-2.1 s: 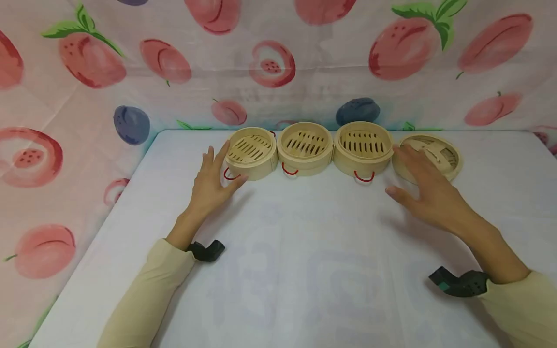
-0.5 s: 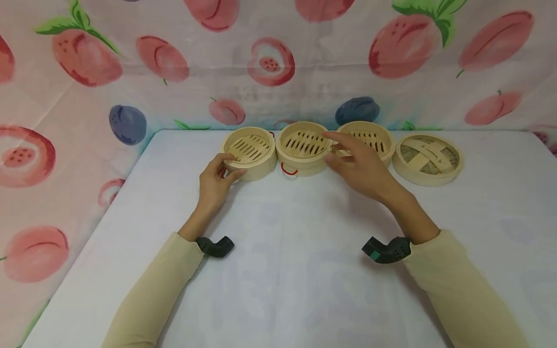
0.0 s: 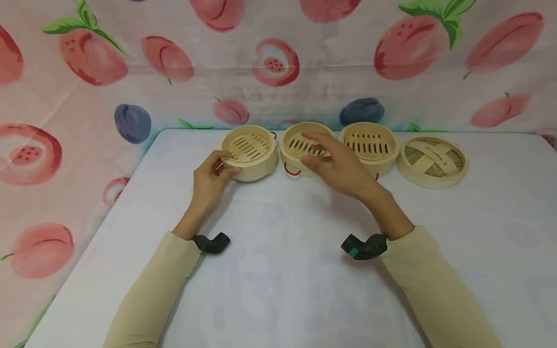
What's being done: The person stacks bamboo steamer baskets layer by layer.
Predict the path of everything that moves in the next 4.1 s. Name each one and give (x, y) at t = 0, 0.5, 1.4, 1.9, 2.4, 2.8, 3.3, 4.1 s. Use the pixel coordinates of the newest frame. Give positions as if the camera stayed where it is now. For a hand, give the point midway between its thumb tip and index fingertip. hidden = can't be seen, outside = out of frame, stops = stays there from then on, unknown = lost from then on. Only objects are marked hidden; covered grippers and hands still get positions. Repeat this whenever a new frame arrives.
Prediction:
bamboo steamer basket with red handles: (249, 151) (250, 145) (274, 149) (295, 161) (317, 179) (330, 195) (336, 208) (337, 213)
left hand: (238, 162) (233, 159) (251, 166) (269, 175) (287, 188) (301, 201) (308, 211) (309, 216)
right hand: (302, 146) (293, 139) (308, 141) (329, 153) (350, 174) (361, 194) (366, 208) (364, 214)

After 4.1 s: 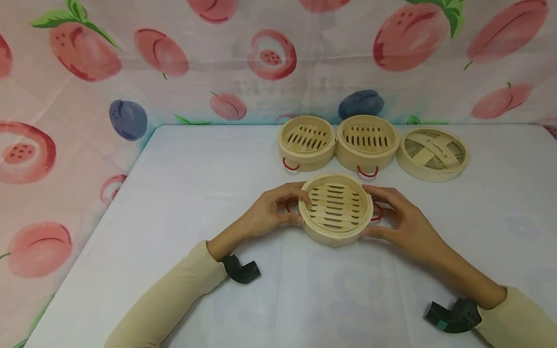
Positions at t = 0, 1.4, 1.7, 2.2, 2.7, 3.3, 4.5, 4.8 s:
left hand: (308, 212) (291, 173) (291, 158) (299, 153) (300, 155) (290, 153) (287, 153) (289, 161)

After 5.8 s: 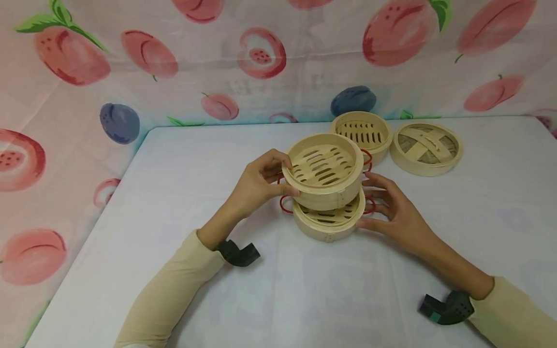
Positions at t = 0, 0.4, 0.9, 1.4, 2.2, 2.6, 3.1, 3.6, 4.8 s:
bamboo steamer basket with red handles: (324, 170) (325, 177) (327, 184) (328, 188) (328, 191) (328, 191) (329, 191) (329, 191) (326, 195)
left hand: (297, 180) (298, 185) (300, 190) (300, 193) (299, 190) stops
right hand: (362, 197) (372, 195) (367, 195) (364, 198) (363, 200) (363, 200) (362, 200) (364, 195) (397, 145)

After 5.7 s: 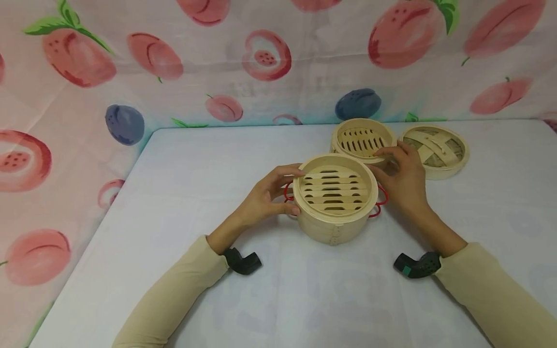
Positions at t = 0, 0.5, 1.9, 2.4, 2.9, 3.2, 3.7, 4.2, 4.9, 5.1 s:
bamboo steamer basket with red handles: (364, 144) (367, 140) (378, 130) (358, 150) (347, 161) (344, 165) (339, 171) (335, 175) stops
left hand: (302, 191) (301, 191) (300, 188) (299, 184) (298, 183) (297, 181) stops
right hand: (373, 163) (379, 155) (407, 147) (384, 166) (371, 179) (368, 184) (363, 192) (359, 200) stops

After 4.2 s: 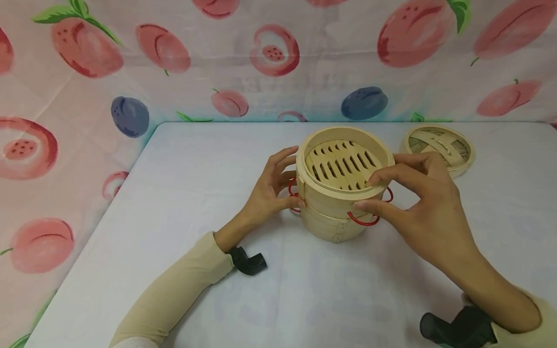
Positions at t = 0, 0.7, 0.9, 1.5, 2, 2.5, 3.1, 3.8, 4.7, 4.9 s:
right hand: (366, 198) (363, 194) (362, 196) (364, 195) (369, 191) (372, 189) (372, 187) (378, 182) (383, 174) (384, 175)

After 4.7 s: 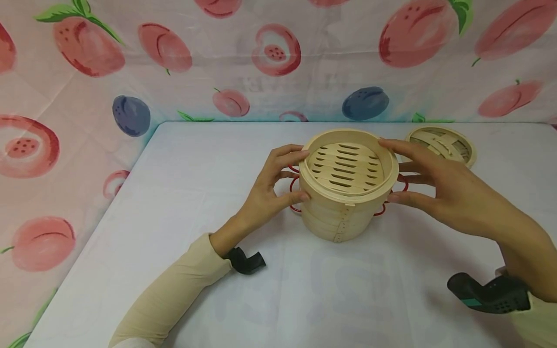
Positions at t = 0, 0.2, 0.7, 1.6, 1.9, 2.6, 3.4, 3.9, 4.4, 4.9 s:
right hand: (384, 174) (386, 174) (386, 173) (386, 172) (386, 173) (461, 130) (468, 155) (462, 160) (459, 167) (457, 169)

